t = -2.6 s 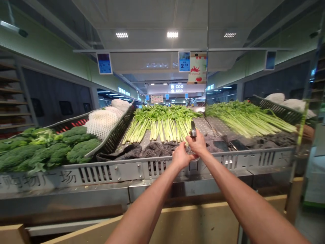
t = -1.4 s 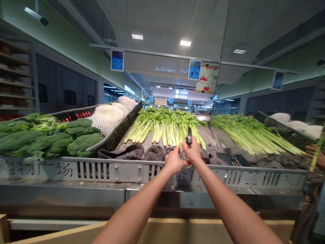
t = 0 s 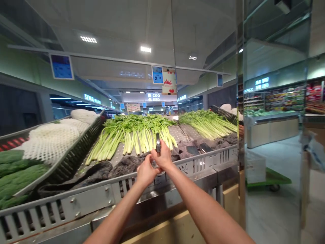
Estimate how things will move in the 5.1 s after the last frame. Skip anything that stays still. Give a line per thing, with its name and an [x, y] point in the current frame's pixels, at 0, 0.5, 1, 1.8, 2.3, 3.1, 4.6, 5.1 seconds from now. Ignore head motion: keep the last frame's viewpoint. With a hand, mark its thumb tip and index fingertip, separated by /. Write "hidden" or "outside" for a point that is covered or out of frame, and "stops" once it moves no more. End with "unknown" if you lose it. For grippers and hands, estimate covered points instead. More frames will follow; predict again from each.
clear spray bottle with black nozzle: [157, 154] [149, 156] [143, 154] [125, 153] [150, 147] [168, 147] [151, 141] [145, 147]
left hand: [161, 168]/[154, 157] [156, 168]/[147, 157] [148, 167]/[138, 155] [131, 166]/[120, 156] [155, 159]/[145, 148] [173, 159]/[162, 148] [156, 155]/[146, 143] [152, 160]/[141, 150]
right hand: [154, 150]/[156, 144] [145, 150]/[146, 145] [138, 147]/[140, 146] [120, 146]/[123, 145] [145, 140]/[147, 139] [164, 140]/[165, 138] [146, 135]/[149, 132] [141, 140]/[143, 140]

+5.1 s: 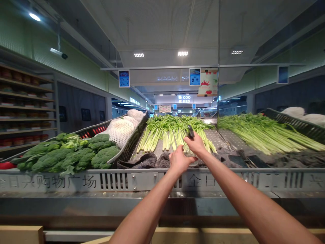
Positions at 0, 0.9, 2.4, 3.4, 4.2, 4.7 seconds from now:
clear spray bottle with black nozzle: [190, 146] [162, 143] [191, 145] [210, 152] stops
left hand: [197, 159]/[184, 147] [169, 156]/[158, 146] [198, 158]/[186, 146] [214, 166]/[204, 152] [212, 166]/[202, 153] [211, 166]/[203, 154]
right hand: [186, 138]/[187, 138] [158, 136]/[160, 136] [188, 138]/[190, 138] [205, 145]/[207, 142] stops

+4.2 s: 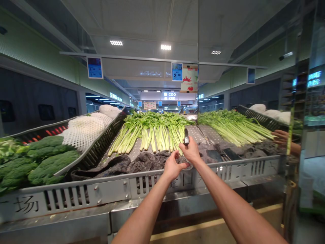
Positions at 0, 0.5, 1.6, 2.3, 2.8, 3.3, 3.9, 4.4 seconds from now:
left hand: [188, 165]/[180, 152] [188, 165]/[181, 152] [194, 165]/[186, 153] stops

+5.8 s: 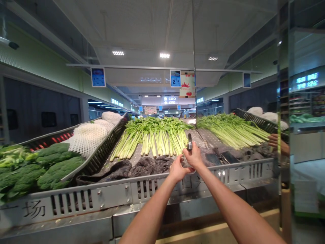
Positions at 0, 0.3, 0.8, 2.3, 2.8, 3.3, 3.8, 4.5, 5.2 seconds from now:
clear spray bottle with black nozzle: [188, 155] [186, 154] [176, 155] [166, 155] [162, 157] [155, 154] [144, 160] [134, 154] [158, 155]
left hand: [194, 170]/[184, 155] [191, 169]/[181, 154] [180, 170]/[172, 157] [173, 170]/[163, 157] [166, 172]/[159, 158] [160, 170]/[152, 156] [147, 176]/[143, 165] [138, 168]/[131, 157] [161, 170]/[153, 155]
right hand: [185, 149]/[187, 145] [183, 148]/[184, 143] [173, 150]/[174, 145] [162, 149]/[164, 146] [159, 151]/[161, 148] [151, 149]/[154, 144] [141, 152]/[144, 150] [129, 149]/[133, 146] [154, 148]/[156, 146]

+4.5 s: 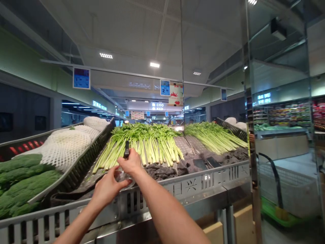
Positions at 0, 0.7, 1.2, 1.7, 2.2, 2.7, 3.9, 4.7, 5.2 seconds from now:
clear spray bottle with black nozzle: [124, 164] [150, 163] [169, 159] [172, 161] [173, 160] [172, 162] [174, 161] [172, 159] [171, 160]
left hand: [129, 179]/[120, 168] [154, 179]/[145, 164] [174, 173]/[166, 160] [177, 174]/[169, 162] [177, 175]/[169, 163] [177, 177]/[169, 165] [179, 174]/[171, 164] [177, 173]/[169, 162] [176, 175]/[168, 164]
right hand: [120, 159]/[124, 156] [146, 156]/[148, 155] [167, 154]/[168, 149] [170, 156]/[172, 150] [171, 157]/[173, 150] [171, 157]/[172, 152] [173, 156]/[173, 151] [170, 154]/[170, 150] [169, 156]/[170, 151]

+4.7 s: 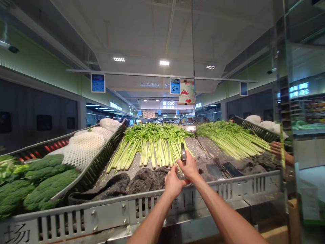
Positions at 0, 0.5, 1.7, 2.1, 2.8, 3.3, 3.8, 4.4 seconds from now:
clear spray bottle with black nozzle: [182, 165] [181, 166] [166, 153] [155, 155] [140, 159] [129, 160] [140, 150] [158, 151]
left hand: [188, 181]/[179, 167] [187, 183]/[178, 170] [171, 168]/[160, 156] [159, 172]/[148, 159] [144, 174]/[134, 163] [135, 175]/[125, 168] [145, 166]/[135, 156] [164, 166]/[151, 154]
right hand: [180, 159]/[180, 154] [179, 161]/[180, 156] [162, 145]/[164, 146] [151, 148]/[153, 148] [135, 151]/[138, 150] [124, 152]/[127, 152] [134, 144]/[137, 143] [153, 144]/[156, 144]

